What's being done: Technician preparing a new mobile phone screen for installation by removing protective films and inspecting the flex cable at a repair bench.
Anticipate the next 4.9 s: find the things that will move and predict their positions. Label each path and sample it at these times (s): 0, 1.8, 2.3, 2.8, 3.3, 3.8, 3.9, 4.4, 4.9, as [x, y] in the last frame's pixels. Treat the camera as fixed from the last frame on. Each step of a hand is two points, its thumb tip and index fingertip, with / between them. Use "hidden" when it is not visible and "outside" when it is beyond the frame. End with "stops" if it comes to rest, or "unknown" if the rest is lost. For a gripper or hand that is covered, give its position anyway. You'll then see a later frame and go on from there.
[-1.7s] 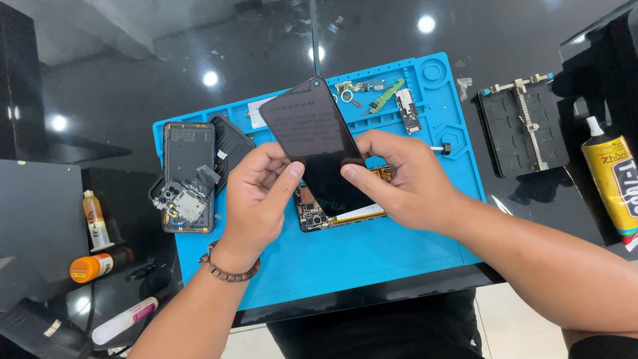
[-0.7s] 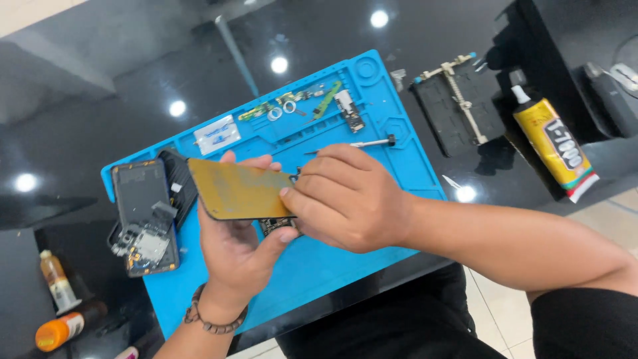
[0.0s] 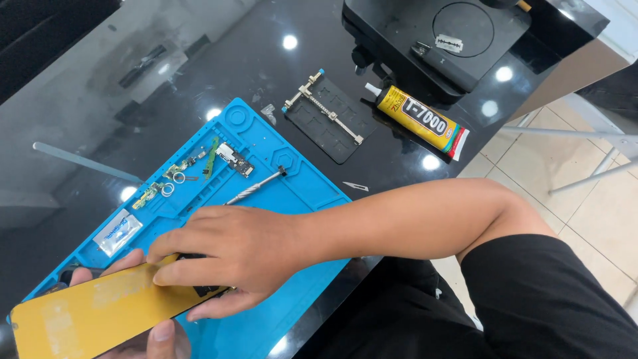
phone screen with yellow backing: [115, 309] [111, 311] [106, 312] [104, 313] [116, 280] [105, 294] [107, 299] [121, 300] [136, 292]
right hand: [189, 317]/[162, 279] [195, 329]/[146, 259] [191, 324]/[145, 261] [189, 325]/[143, 260] [175, 306]/[144, 242] [184, 281]/[155, 245] [184, 290]/[155, 259] [186, 294]/[166, 267] [189, 278]/[168, 259]

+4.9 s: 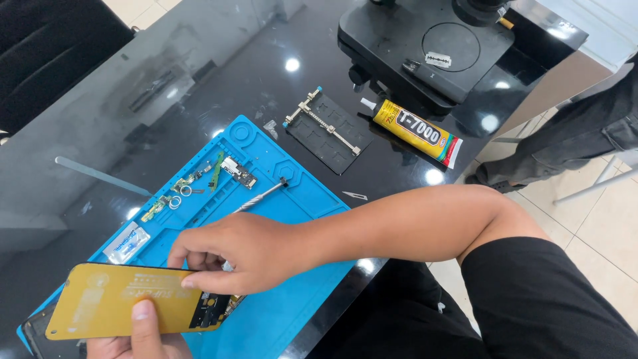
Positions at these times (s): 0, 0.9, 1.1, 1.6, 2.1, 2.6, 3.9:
phone screen with yellow backing: [140, 301] [138, 295] [148, 288] [147, 283] [177, 313] [188, 321] [193, 351]
left hand: [139, 303]/[131, 289] [138, 298]/[143, 288] [157, 296]/[153, 290] [106, 309]/[135, 280] [141, 315]/[154, 280] [171, 321]/[188, 308] [176, 326]/[201, 299]
right hand: [191, 285]/[172, 268] [190, 283]/[183, 273] [187, 281]/[187, 272] [197, 272]/[195, 262] [192, 265]/[184, 250] [191, 263]/[201, 264] [203, 295]/[209, 286]

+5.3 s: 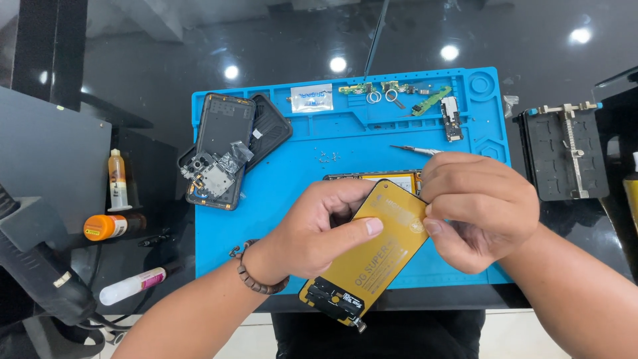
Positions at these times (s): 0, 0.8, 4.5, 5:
phone screen with yellow backing: [367, 251] [367, 250] [387, 231] [389, 231]
left hand: [377, 221]/[402, 210] [377, 220]/[401, 206] [389, 201]/[405, 161] [391, 199]/[405, 157]

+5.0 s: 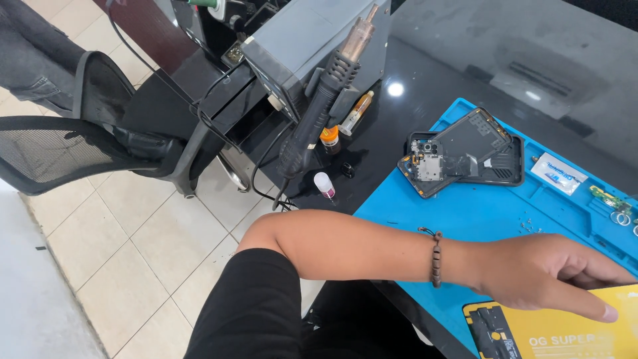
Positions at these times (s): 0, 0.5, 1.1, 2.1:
phone screen with yellow backing: [563, 332] [574, 320] outside [440, 262]
left hand: [600, 311]/outside [610, 299]/[632, 289] outside [440, 251]/[439, 234]

